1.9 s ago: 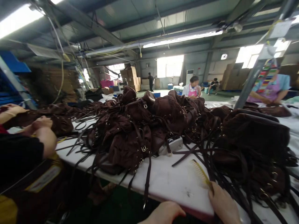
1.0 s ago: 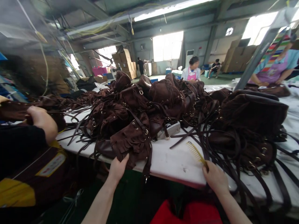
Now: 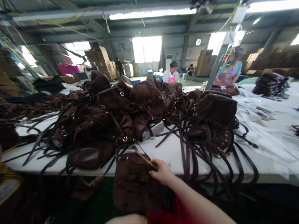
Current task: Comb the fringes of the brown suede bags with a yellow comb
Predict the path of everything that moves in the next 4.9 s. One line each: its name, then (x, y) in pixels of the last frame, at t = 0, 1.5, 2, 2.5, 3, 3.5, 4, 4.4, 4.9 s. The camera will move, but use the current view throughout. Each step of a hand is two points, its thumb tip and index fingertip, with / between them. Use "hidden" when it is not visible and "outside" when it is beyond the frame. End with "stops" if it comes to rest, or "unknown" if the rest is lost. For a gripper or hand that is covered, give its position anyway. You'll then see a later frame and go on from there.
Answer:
yellow wide-tooth comb: (146, 161) (135, 174) (149, 190) (161, 165) (156, 191) (145, 213) (148, 204) (150, 203) (162, 189)
right hand: (152, 174)/(150, 166) (139, 213)/(141, 195) (157, 220)/outside (164, 192)/(167, 191) (167, 199)/(167, 200) (162, 221)/(158, 216) (163, 208)/(165, 211) (162, 205)/(166, 209) (171, 198)/(170, 203)

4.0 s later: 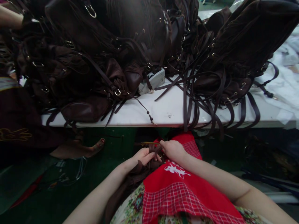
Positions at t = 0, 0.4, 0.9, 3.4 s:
yellow wide-tooth comb: (148, 144) (150, 144) (160, 135) (151, 155)
brown suede fringed bag: (134, 176) (141, 171) (140, 167) (135, 183)
left hand: (157, 152)/(155, 162) (159, 156)/(157, 165) (149, 149)/(153, 153) (150, 148)/(158, 149)
right hand: (161, 147)/(163, 148) (160, 145)/(163, 146) (168, 141)/(167, 144) (154, 172)/(150, 172)

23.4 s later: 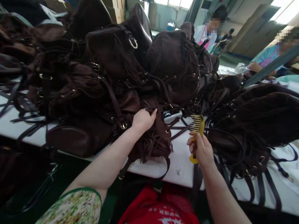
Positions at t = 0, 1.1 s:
yellow wide-tooth comb: (197, 134) (152, 163)
brown suede fringed bag: (151, 138) (144, 141)
right hand: (198, 135)/(191, 135) (166, 167)/(171, 169)

